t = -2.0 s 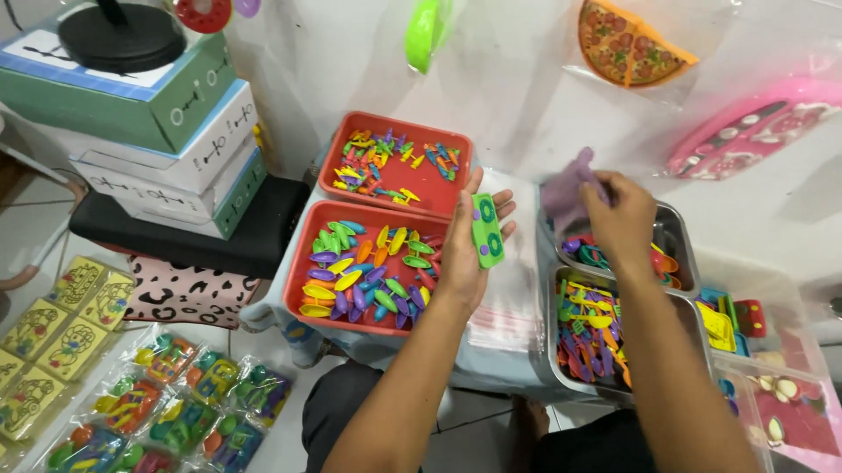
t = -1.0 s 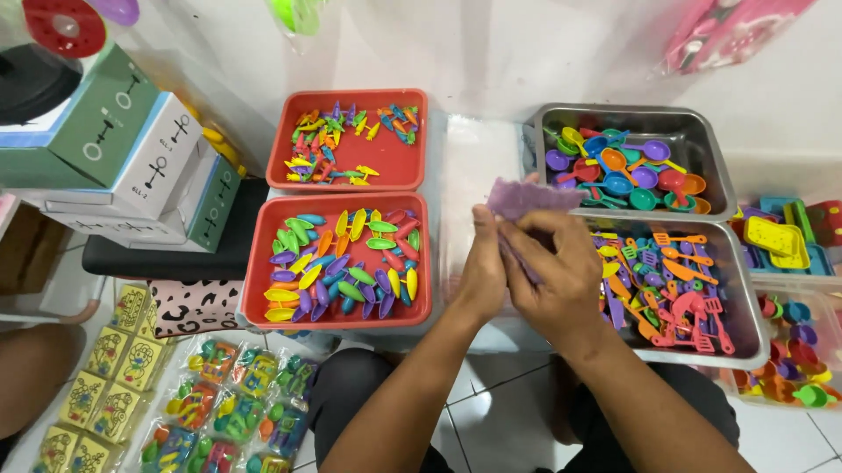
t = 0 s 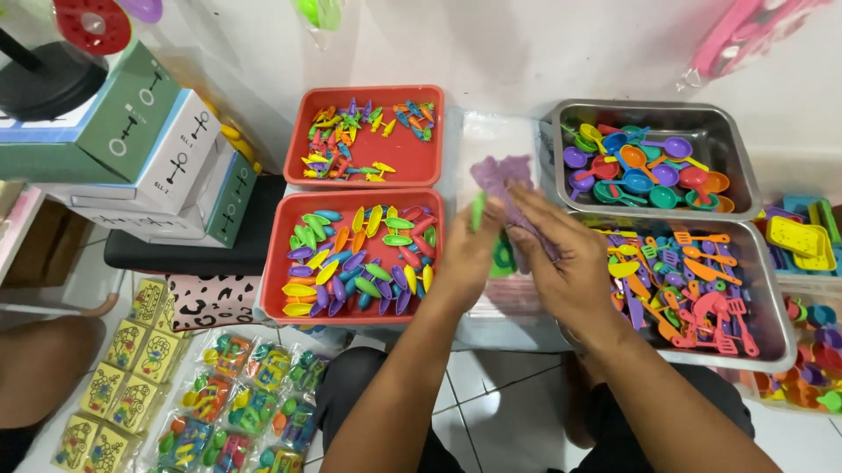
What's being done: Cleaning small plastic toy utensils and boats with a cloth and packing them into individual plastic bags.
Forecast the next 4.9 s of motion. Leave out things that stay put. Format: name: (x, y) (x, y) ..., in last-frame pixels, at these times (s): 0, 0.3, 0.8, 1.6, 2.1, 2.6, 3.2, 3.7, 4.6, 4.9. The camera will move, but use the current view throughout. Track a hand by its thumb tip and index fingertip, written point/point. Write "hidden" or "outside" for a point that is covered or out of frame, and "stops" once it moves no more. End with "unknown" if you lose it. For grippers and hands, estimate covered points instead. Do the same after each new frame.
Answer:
green toy stove: (495, 243) (493, 235) (450, 204) (439, 189) (480, 215) (518, 239) (517, 244) (504, 206) (480, 200) (506, 193)
purple cloth: (508, 194) (515, 189) (479, 218) (472, 233) (519, 208) (531, 206) (526, 208) (517, 230) (510, 242) (521, 238)
left hand: (489, 201)/(511, 229) (459, 176)/(507, 189) (401, 170)/(454, 147) (409, 183)/(428, 150) (512, 204)/(531, 181) (504, 198)/(537, 242) (496, 187)/(540, 167) (472, 183)/(511, 152) (427, 187)/(479, 147) (474, 190)/(514, 156)
right hand: (513, 228)/(504, 200) (514, 229)/(505, 195) (497, 251)/(486, 219) (471, 280)/(469, 262) (538, 210)/(528, 180) (549, 207)/(537, 190) (535, 211)/(531, 196) (524, 236)/(525, 220) (523, 238)/(516, 227) (530, 237)/(518, 223)

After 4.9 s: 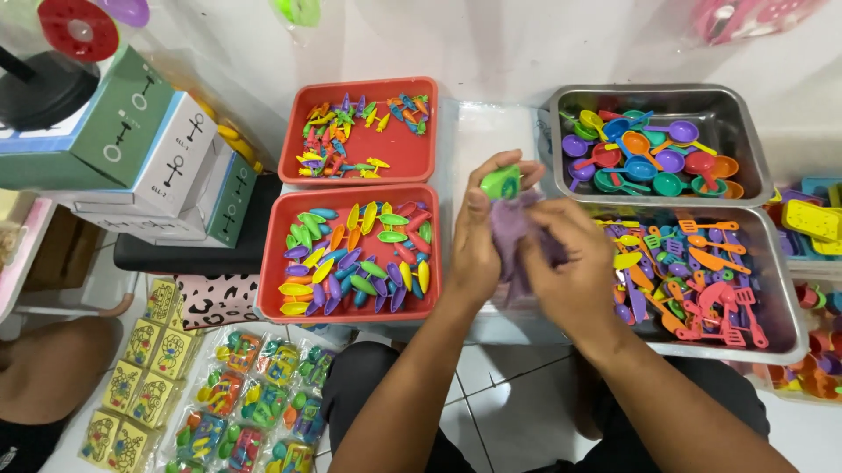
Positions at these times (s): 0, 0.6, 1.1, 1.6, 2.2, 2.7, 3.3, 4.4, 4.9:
green toy stove: (501, 191) (489, 200) hidden hidden (474, 190) (474, 200) (474, 213) (557, 208) (538, 215)
purple cloth: (517, 236) (589, 199) (532, 183) (502, 217) (494, 210) (502, 202) (492, 220) (601, 181) (578, 189)
left hand: (467, 188)/(509, 151) (474, 173)/(497, 152) (475, 192)/(518, 204) (447, 175)/(497, 157) (440, 172)/(481, 146) (456, 196)/(511, 170) (426, 173)/(486, 142) (514, 197)/(502, 168) unknown
right hand: (526, 235)/(514, 221) (604, 179)/(607, 193) (528, 234)/(515, 201) (490, 260)/(480, 225) (492, 252)/(480, 219) (503, 245)/(487, 206) (507, 246)/(487, 209) (603, 190)/(600, 158) (586, 199)/(586, 163)

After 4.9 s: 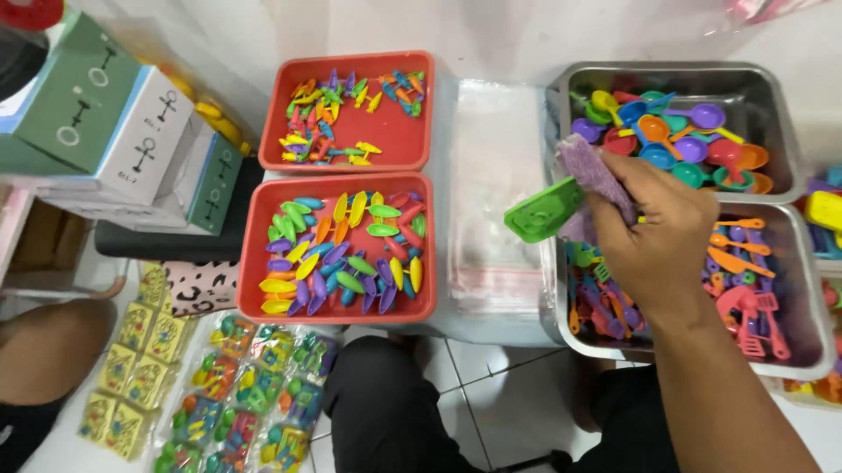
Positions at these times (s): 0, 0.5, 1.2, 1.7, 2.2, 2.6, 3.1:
green toy stove: (545, 210) (571, 222) (514, 187) (516, 181) (523, 187) (530, 202) (529, 210)
purple cloth: (592, 181) (610, 191) (588, 182) (514, 215) (521, 215) (547, 200) (546, 204)
right hand: (601, 193)/(603, 151) (612, 201)/(610, 173) (587, 188)/(580, 160) (522, 217)/(501, 206) (528, 217)/(511, 208) (544, 201)/(528, 185) (548, 196)/(535, 182)

